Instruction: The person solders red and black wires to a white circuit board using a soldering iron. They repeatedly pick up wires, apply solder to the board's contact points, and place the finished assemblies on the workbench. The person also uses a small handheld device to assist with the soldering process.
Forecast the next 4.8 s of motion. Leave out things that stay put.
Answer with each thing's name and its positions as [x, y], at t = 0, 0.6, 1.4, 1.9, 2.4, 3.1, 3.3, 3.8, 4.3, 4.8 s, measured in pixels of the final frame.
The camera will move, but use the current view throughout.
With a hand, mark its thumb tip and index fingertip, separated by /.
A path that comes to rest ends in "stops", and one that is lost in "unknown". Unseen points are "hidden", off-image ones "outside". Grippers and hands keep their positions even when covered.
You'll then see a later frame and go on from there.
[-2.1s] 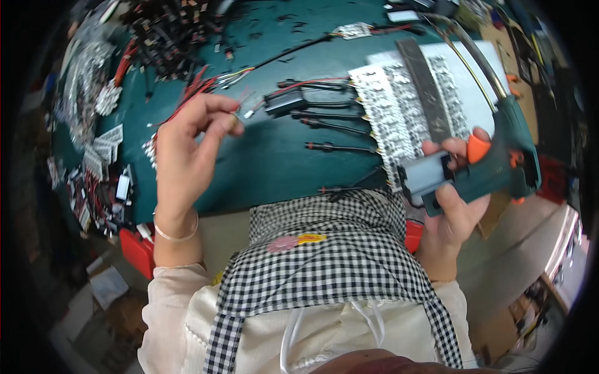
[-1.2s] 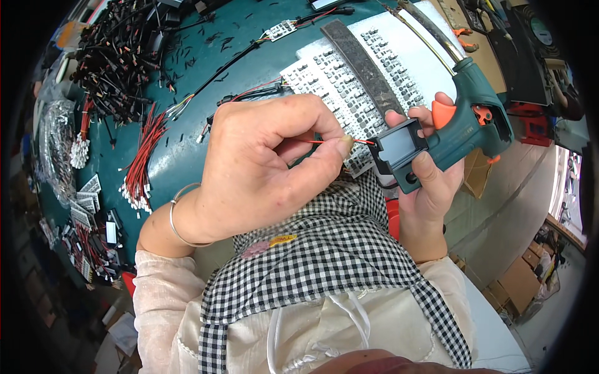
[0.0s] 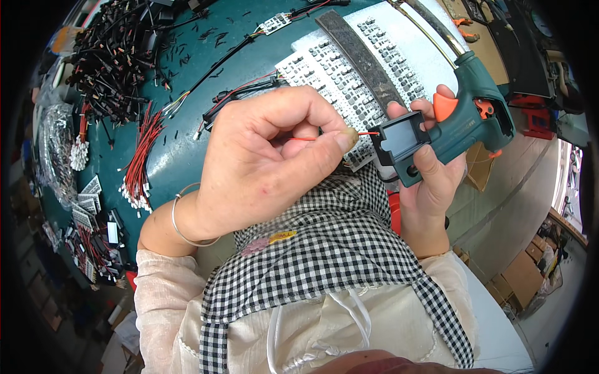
green soldering gun: [477, 95] [477, 97] [473, 96] [464, 100] [465, 105] [457, 107] [462, 110] [425, 113] [464, 119] [441, 139]
black rectangular housing: [401, 137] [402, 140] [393, 146] [357, 151] [373, 152] [354, 155] [364, 154] [329, 171] hidden hidden
red and black wire with white connector: [309, 139] [311, 141] [314, 141] [324, 148] [378, 164] [340, 119] [326, 170] [261, 94] [273, 78] [277, 78]
left hand: [335, 142]/[336, 144] [335, 142]/[333, 146] [337, 143]/[338, 147] [355, 137]/[356, 117] [357, 165]/[361, 148] [358, 132]/[356, 130] [341, 179]/[355, 160] [336, 106]/[317, 122] [283, 82]/[276, 76] [280, 86]/[272, 85]
right hand: [422, 148]/[441, 88] [423, 150]/[441, 89] [418, 157]/[437, 88] [370, 168]/[418, 88] [371, 172]/[422, 95] [361, 174]/[412, 99] [364, 175]/[414, 97] [339, 194]/[371, 115] [407, 184]/[420, 120] [409, 203]/[411, 154]

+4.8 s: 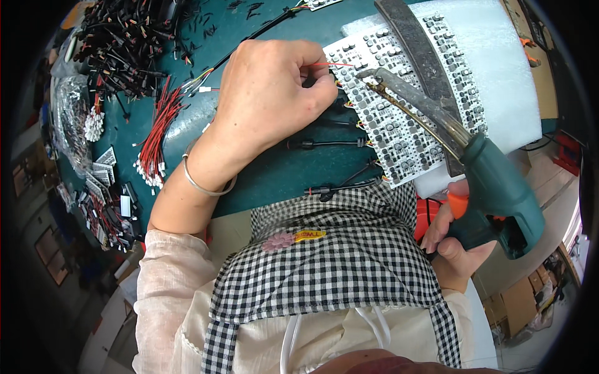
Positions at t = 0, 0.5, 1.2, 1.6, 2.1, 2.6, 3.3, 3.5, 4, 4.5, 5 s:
green soldering gun: [490, 178] [471, 167] [508, 158] [512, 159] [505, 163] [492, 157] [478, 143] [475, 141] [509, 142] [509, 149] [522, 146]
red and black wire with white connector: [320, 65] [323, 66] [327, 65] [311, 66] [302, 57] [311, 69] [310, 65] [309, 64] [309, 65] [316, 65] [273, 96]
left hand: [322, 74]/[312, 71] [323, 73]/[317, 73] [323, 72]/[318, 71] [332, 73]/[327, 67] [315, 62]/[318, 55] [323, 67]/[315, 66] [319, 77]/[315, 71] [319, 77]/[314, 69] [328, 75]/[321, 70] [316, 71]/[309, 64] [162, 103]/[162, 96]
right hand: [443, 244]/[454, 179] [421, 234]/[434, 184] [458, 231]/[467, 171] [464, 228]/[476, 166] [448, 242]/[464, 174] [441, 237]/[462, 168] [435, 221]/[449, 171] [434, 219]/[448, 173] [465, 223]/[471, 153] [466, 229]/[470, 156] [482, 220]/[489, 147]

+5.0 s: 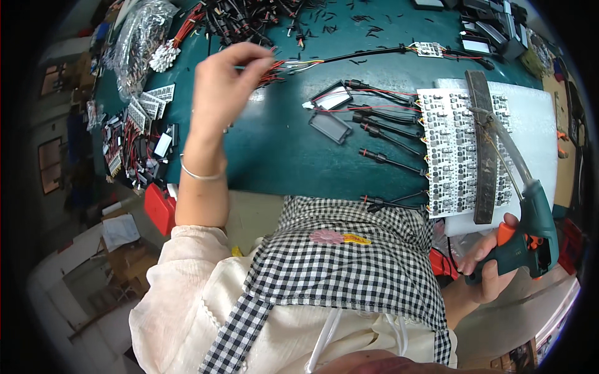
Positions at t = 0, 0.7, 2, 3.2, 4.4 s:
green soldering gun: [535, 213] [546, 216] [551, 232] [557, 226] [539, 208]
black rectangular housing: hidden hidden [464, 40] [494, 214] [460, 223]
red and black wire with white connector: hidden [194, 52] [460, 41] [466, 186] [473, 197]
left hand: [265, 62]/[267, 56] [187, 66]/[190, 49] [455, 46]/[454, 41] [451, 179]/[466, 181] [462, 199]/[469, 192]
right hand: [494, 261]/[510, 210] [498, 256]/[520, 207] [505, 251]/[528, 214] [488, 232]/[534, 202] [470, 248]/[512, 190]

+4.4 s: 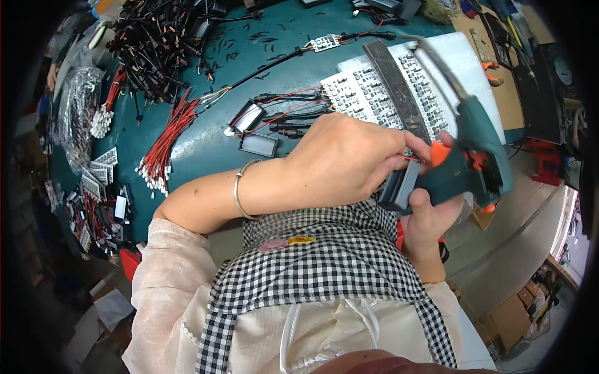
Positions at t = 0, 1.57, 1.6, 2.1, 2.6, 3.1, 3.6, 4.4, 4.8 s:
green soldering gun: [477, 136] [500, 139] [500, 139] [497, 134] [488, 138] [475, 143] [498, 171] [474, 199] [471, 194]
black rectangular housing: [400, 186] [433, 160] [433, 160] [429, 162] [402, 173] hidden hidden hidden hidden
red and black wire with white connector: [402, 157] [376, 148] [376, 148] [377, 149] [390, 164] [424, 194] [332, 122] [323, 119] [323, 116]
left hand: [393, 163]/[397, 154] [389, 154]/[385, 154] [389, 155]/[386, 155] [390, 155]/[387, 155] [397, 177]/[415, 150] [403, 179]/[407, 173] [320, 121]/[308, 119] [328, 119]/[321, 117] [328, 116]/[323, 113]
right hand: [414, 204]/[444, 134] [466, 172]/[468, 130] [466, 172]/[469, 131] [463, 175]/[466, 129] [427, 188]/[450, 133] [399, 192]/[438, 137] [436, 206]/[468, 164] [440, 245]/[446, 195] [434, 240]/[439, 195]

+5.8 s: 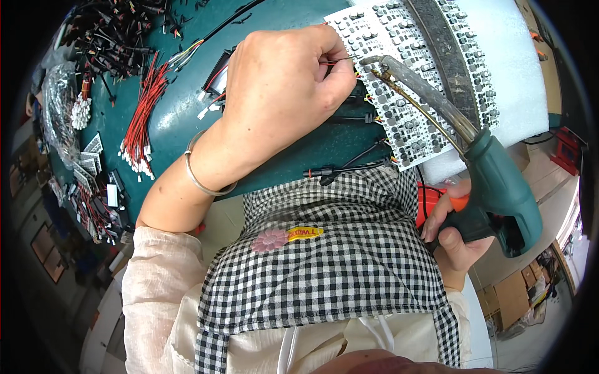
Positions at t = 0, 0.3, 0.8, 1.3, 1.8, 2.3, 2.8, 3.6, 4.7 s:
green soldering gun: [496, 176] [495, 168] [502, 165] [528, 173] [517, 178] [506, 171] [520, 174] [541, 162] [551, 138]
red and black wire with white connector: [333, 62] [334, 61] [334, 61] [336, 63] [325, 73] [337, 72] [337, 72] [320, 82] hidden
left hand: [339, 61]/[330, 60] [339, 61]/[333, 59] [340, 64]/[334, 64] [340, 63]/[335, 60] [341, 65]/[340, 58] [339, 67]/[337, 65] [339, 67]/[335, 66] [289, 97]/[288, 86] [377, 98]/[386, 79]
right hand: [446, 229]/[457, 180] [448, 227]/[458, 178] [452, 226]/[463, 178] [479, 238]/[487, 165] [470, 241]/[481, 177] [456, 238]/[470, 186] [465, 241]/[479, 186] [499, 232]/[503, 156] [447, 191]/[504, 108]

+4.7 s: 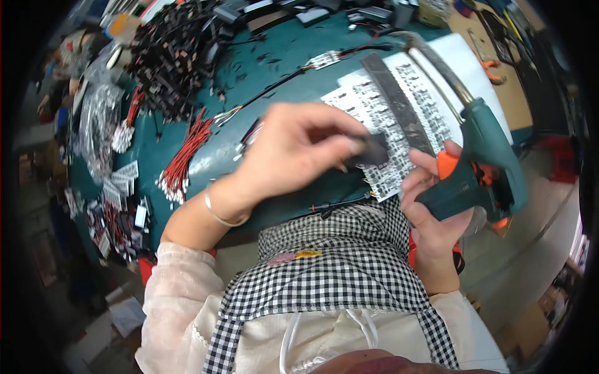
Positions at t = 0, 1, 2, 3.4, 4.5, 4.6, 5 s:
green soldering gun: [485, 142] [497, 141] [511, 156] [502, 148] [473, 150] [472, 150] [456, 160]
black rectangular housing: [368, 150] [428, 196] [449, 197] [426, 194] [405, 196] [403, 196] [374, 187]
red and black wire with white connector: hidden [161, 141] [409, 184] [385, 183] [413, 195] [409, 196] [405, 157]
left hand: [355, 148]/[361, 136] [162, 143]/[161, 142] [393, 186]/[400, 183] [395, 196]/[400, 167] [385, 198]/[392, 190] [385, 192]/[391, 187] [391, 159]/[381, 161]
right hand: [407, 201]/[447, 138] [431, 210]/[466, 147] [464, 212]/[484, 153] [437, 209]/[469, 147] [397, 213]/[443, 151] [397, 215]/[441, 150] [385, 216]/[428, 154]

